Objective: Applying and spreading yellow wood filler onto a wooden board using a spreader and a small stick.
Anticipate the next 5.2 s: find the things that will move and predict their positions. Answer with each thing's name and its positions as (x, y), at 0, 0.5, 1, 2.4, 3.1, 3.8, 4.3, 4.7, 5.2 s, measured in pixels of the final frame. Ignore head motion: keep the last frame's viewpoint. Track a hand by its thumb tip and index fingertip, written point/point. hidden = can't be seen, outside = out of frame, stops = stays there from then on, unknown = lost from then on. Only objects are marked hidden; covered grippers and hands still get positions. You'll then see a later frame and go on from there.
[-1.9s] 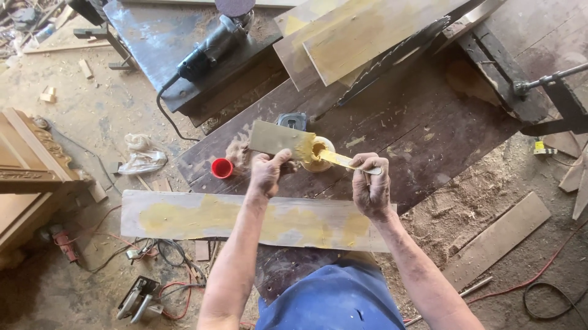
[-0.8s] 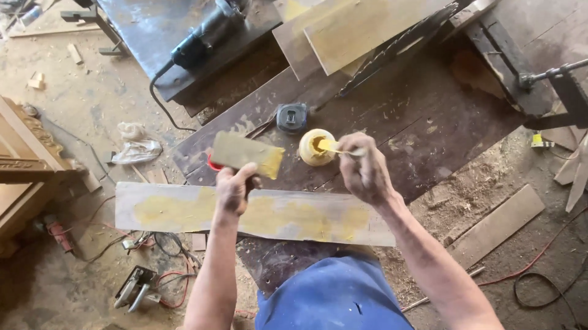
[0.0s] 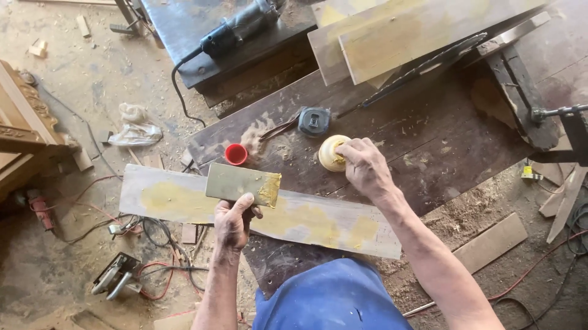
flat rectangular plastic spreader: (243, 185) (238, 190) (243, 193) (364, 226) (348, 223) (340, 211) (350, 218) (362, 228) (358, 235)
thin filler-coated stick: (342, 152) (365, 148) (369, 158) (420, 232) (426, 243) (423, 242) (427, 242) (435, 242) (432, 243)
left hand: (252, 196)/(251, 195) (247, 200)/(245, 201) (249, 203)/(247, 205) (376, 235)/(375, 238) (359, 233)/(358, 243) (350, 220)/(347, 227) (355, 230)/(344, 236) (367, 239)/(365, 249) (345, 248)/(352, 231)
right hand: (347, 151)/(340, 155) (378, 149)/(375, 144) (395, 162)/(397, 158) (433, 232)/(434, 231) (441, 243)/(443, 242) (439, 240)/(440, 238) (443, 240)/(445, 240) (452, 241)/(454, 242) (449, 243)/(450, 243)

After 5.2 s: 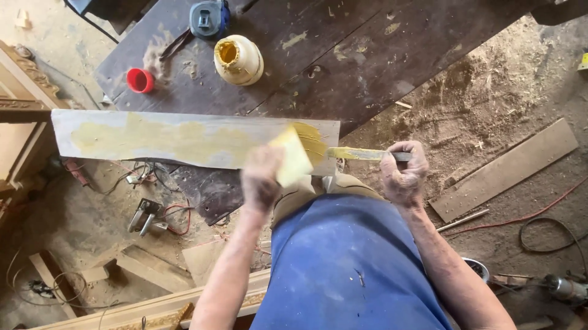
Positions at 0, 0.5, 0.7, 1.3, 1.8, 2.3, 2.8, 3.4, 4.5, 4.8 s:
flat rectangular plastic spreader: (291, 157) (281, 153) (237, 139) (305, 183) (257, 159) (277, 154) (279, 145) (290, 144) (294, 136) (282, 111)
thin filler-coated stick: (368, 155) (367, 152) (372, 151) (385, 151) (381, 156) (369, 155) (343, 158) (337, 170) (377, 161) (394, 165)
left hand: (281, 172)/(280, 152) (284, 171)/(289, 160) (246, 151)/(249, 157) (290, 182)/(299, 173) (273, 172)/(272, 176) (285, 167)/(291, 176) (297, 154)/(291, 164) (295, 158)/(294, 168) (293, 146)/(292, 148) (292, 130)/(289, 133)
right hand: (388, 152)/(389, 152) (389, 149)/(392, 150) (393, 149)/(396, 150) (407, 151)/(410, 153) (404, 157)/(406, 158) (392, 156)/(395, 155) (364, 169)/(362, 171) (359, 191)/(355, 193) (398, 170)/(398, 178) (412, 175)/(415, 184)

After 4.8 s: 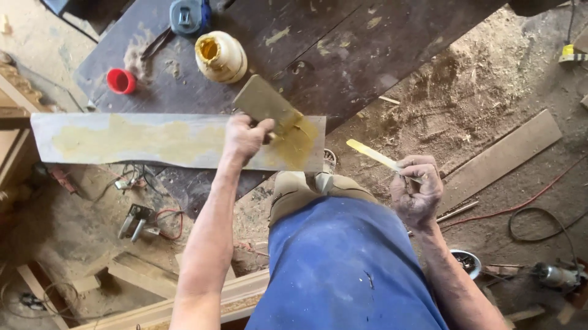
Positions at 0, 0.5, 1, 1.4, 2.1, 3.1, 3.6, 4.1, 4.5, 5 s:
flat rectangular plastic spreader: (267, 108) (286, 128) (277, 150) (290, 162) (287, 117) (317, 172) (312, 181) (312, 146) (320, 146) (311, 185)
thin filler-coated stick: (380, 159) (380, 155) (379, 152) (377, 151) (374, 156) (357, 167) (325, 155) hidden hidden hidden
left hand: (278, 127)/(275, 130) (288, 140)/(287, 149) (289, 163)/(286, 175) (298, 176)/(296, 188) (294, 131)/(292, 143) (295, 179)/(303, 166) (293, 191)/(302, 174) (298, 150)/(304, 137) (304, 153)/(309, 135) (300, 182)/(309, 174)
right hand: (398, 168)/(401, 177) (398, 165)/(401, 174) (398, 160)/(400, 169) (398, 157)/(400, 168) (392, 164)/(395, 173) (368, 170)/(366, 166) (334, 172)/(326, 165) (338, 170)/(331, 168) (331, 172)/(326, 167) (332, 170)/(327, 166)

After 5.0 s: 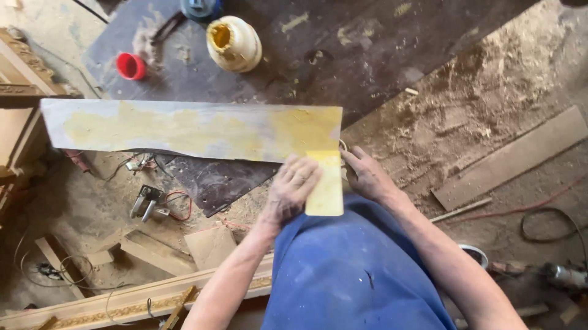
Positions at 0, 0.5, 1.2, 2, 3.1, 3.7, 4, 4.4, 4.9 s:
flat rectangular plastic spreader: (324, 183) (344, 183) (223, 162) (187, 159) (184, 154) (223, 173) (257, 156) (260, 143) (234, 116)
thin filler-coated stick: hidden hidden (340, 170) (339, 167) hidden hidden (357, 161) (340, 171) (337, 172)
left hand: (312, 180)/(322, 172) (309, 182)/(319, 171) (216, 169)/(211, 158) (199, 159)/(203, 172) (188, 166)/(194, 163) (231, 186)/(214, 168) (252, 179)/(248, 163) (248, 143)/(257, 131) (245, 139)/(244, 129)
right hand: (346, 167)/(341, 162) (346, 165)/(341, 161) (355, 168)/(344, 158) (353, 165)/(343, 157) (355, 160)/(348, 153) (355, 162)/(349, 152) (354, 160)/(348, 151) (352, 170)/(344, 156) (347, 168)/(338, 155)

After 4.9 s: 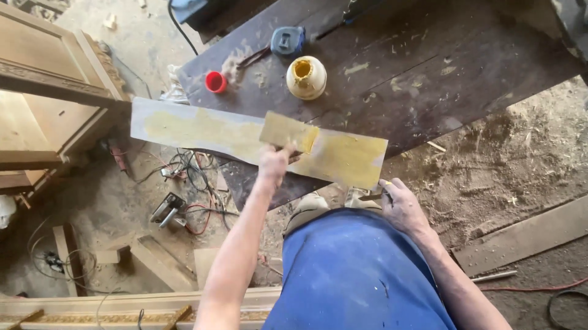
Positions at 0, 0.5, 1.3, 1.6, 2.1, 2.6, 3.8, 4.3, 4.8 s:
flat rectangular plastic spreader: (289, 133) (261, 118) (329, 169) (201, 173) (217, 141) (197, 125) (214, 142) stops
thin filler-coated stick: (373, 197) (378, 205) (422, 161) (354, 153) (288, 147) (267, 133) (220, 125) (231, 125) (214, 129)
left hand: (294, 154)/(295, 146) (270, 129)/(265, 129) (325, 174)/(327, 168) (214, 179)/(213, 173) (211, 143)/(213, 134) (206, 131)/(206, 130) (205, 143)/(211, 134) stops
right hand: (383, 195)/(376, 182) (388, 202)/(381, 188) (445, 162)/(444, 153) (379, 160)/(377, 159) (300, 150)/(301, 145) (278, 134)/(277, 129) (242, 137)/(225, 133) (254, 142)/(237, 136) (230, 144)/(217, 138)

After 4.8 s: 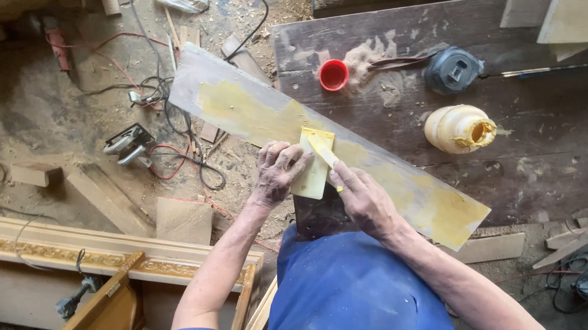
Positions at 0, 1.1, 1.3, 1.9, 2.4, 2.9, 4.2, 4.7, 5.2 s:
flat rectangular plastic spreader: (313, 163) (311, 163) (312, 164) (265, 152) (293, 123) (230, 119) (146, 92) (135, 67) (170, 117)
thin filler-coated stick: (326, 153) (334, 149) (323, 145) (353, 141) (376, 164) (433, 192) (509, 216) (519, 202) (580, 209)
long wooden board with curved edge and yellow patches: (323, 148) (323, 148) (323, 148) (323, 148) (323, 148) (323, 148) (323, 148) (327, 153) (373, 210)
left hand: (299, 160)/(311, 154) (300, 159)/(310, 154) (301, 161)/(309, 156) (271, 161)/(264, 153) (298, 135)/(295, 138) (271, 136)/(249, 131) (161, 108)/(160, 111) (161, 77)/(174, 84) (194, 134)/(197, 132)
right hand: (346, 183)/(332, 170) (362, 180)/(344, 168) (350, 174)/(335, 163) (378, 159)/(376, 149) (397, 181)/(399, 172) (448, 217)/(452, 206) (496, 242)/(507, 238) (494, 223)/(503, 214) (555, 236)/(556, 231)

